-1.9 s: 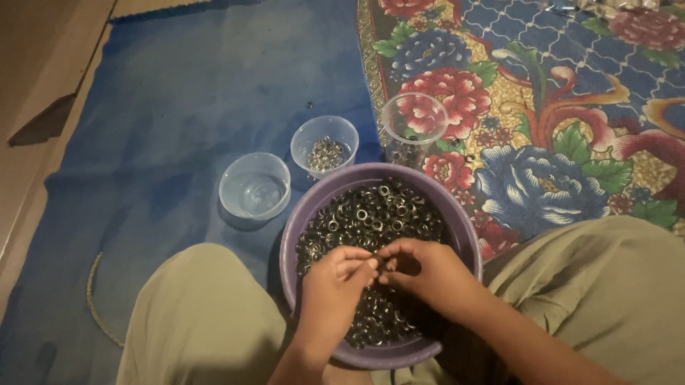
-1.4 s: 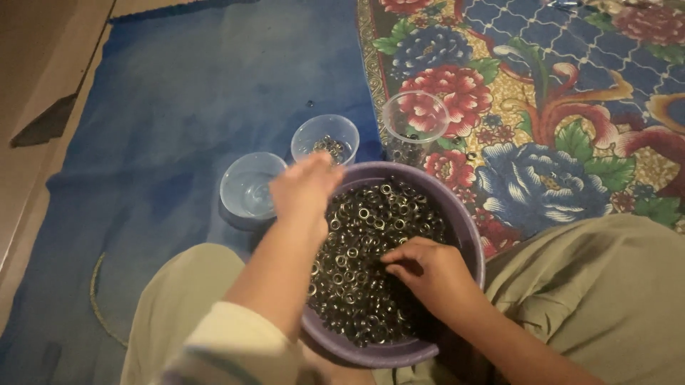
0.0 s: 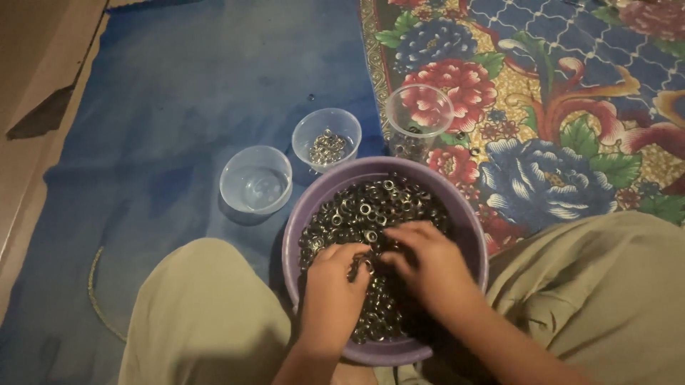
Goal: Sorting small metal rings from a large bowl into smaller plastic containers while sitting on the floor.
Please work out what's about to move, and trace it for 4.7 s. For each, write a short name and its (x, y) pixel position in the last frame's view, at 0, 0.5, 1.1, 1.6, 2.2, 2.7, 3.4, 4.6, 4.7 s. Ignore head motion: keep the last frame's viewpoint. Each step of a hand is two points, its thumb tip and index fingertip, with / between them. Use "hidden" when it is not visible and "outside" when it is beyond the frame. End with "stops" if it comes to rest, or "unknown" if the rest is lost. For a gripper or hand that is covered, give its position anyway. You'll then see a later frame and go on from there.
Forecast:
left hand: (361, 272)/(366, 248) (375, 269)/(373, 250) (389, 285)/(383, 263) (376, 276)/(377, 261) (370, 269)/(374, 253) (374, 273)/(382, 254) (376, 270)/(377, 262) (371, 268)/(373, 256) (372, 278)/(376, 260)
right hand: (389, 261)/(389, 234) (393, 275)/(387, 269) (393, 273)/(388, 261) (393, 273)/(386, 258) (398, 264)/(386, 254) (393, 270)/(384, 260) (425, 156)/(432, 162) (392, 261)/(388, 250) (393, 252)/(393, 244)

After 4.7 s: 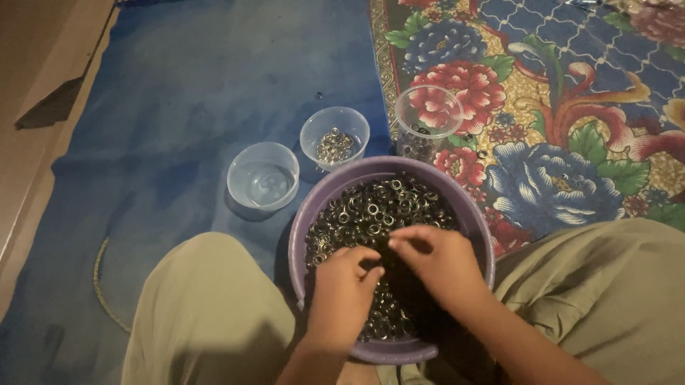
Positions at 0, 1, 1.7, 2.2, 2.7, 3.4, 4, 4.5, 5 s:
small dark metal ring: hidden hidden (382, 256) (384, 258) (426, 117) hidden hidden hidden hidden
small dark metal ring: hidden hidden hidden hidden hidden hidden (381, 260) (398, 243) (398, 241)
left hand: (376, 275)/(380, 257) (375, 271)/(380, 260) (374, 268)/(377, 256) (375, 263)/(379, 254) (379, 266)/(377, 250) (374, 277)/(378, 261) (381, 277)/(378, 254) (361, 240)/(364, 235) (372, 248)/(374, 233)
right hand: (398, 250)/(397, 241) (388, 269)/(381, 256) (397, 271)/(387, 250) (390, 270)/(384, 259) (437, 126)/(439, 119) (397, 270)/(390, 261) (393, 267)/(386, 261) (406, 251)/(399, 242) (401, 249)/(401, 240)

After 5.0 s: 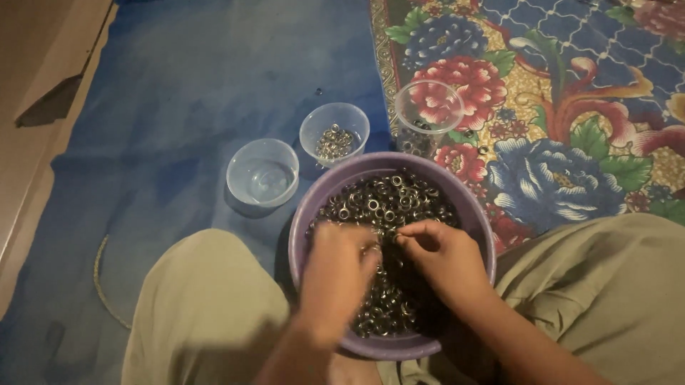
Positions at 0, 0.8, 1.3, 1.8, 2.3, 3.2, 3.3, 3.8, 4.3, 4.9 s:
left hand: (371, 245)/(373, 230) (378, 273)/(374, 264) (376, 274)/(374, 257) (364, 265)/(364, 246) (359, 262)/(361, 246) (364, 265)/(369, 254) (362, 263)/(364, 253) (372, 259)/(374, 250) (379, 273)/(377, 252) (379, 274)/(378, 254)
right hand: (401, 246)/(400, 237) (396, 240)/(396, 213) (393, 266)/(386, 259) (412, 195)/(408, 204) (401, 210)/(407, 183) (399, 252)/(386, 242) (397, 250)/(389, 245) (387, 263)/(382, 249) (410, 225)/(406, 219) (435, 173)/(434, 173)

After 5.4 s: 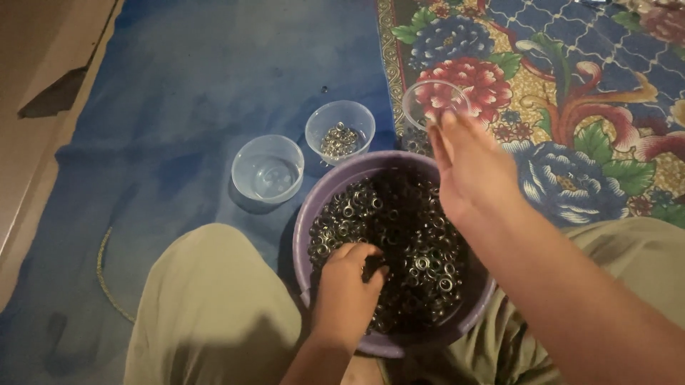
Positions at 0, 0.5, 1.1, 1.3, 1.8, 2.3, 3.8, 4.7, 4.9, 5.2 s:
left hand: (380, 275)/(378, 253) (382, 273)/(381, 254) (380, 265)/(379, 242) (384, 270)/(381, 249) (387, 268)/(387, 252) (383, 266)/(388, 255) (384, 274)/(387, 258) (385, 276)/(389, 260) (390, 277)/(392, 252) (389, 271)/(388, 261)
right hand: (454, 127)/(453, 124) (405, 257)/(407, 231) (401, 262)/(391, 246) (400, 261)/(392, 249) (403, 256)/(392, 250) (401, 259)/(392, 252) (419, 202)/(415, 200) (406, 268)/(401, 257) (403, 266)/(399, 261) (406, 267)/(399, 264)

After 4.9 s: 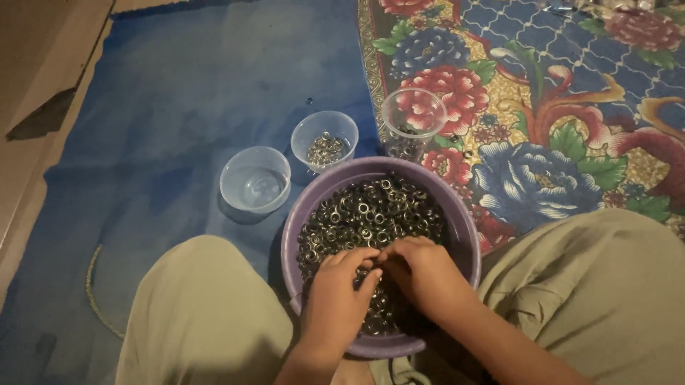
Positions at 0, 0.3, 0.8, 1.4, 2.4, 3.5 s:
left hand: (375, 279)/(377, 256) (375, 274)/(373, 264) (371, 271)/(372, 261) (378, 283)/(377, 267) (370, 274)/(371, 260) (334, 166)/(319, 159)

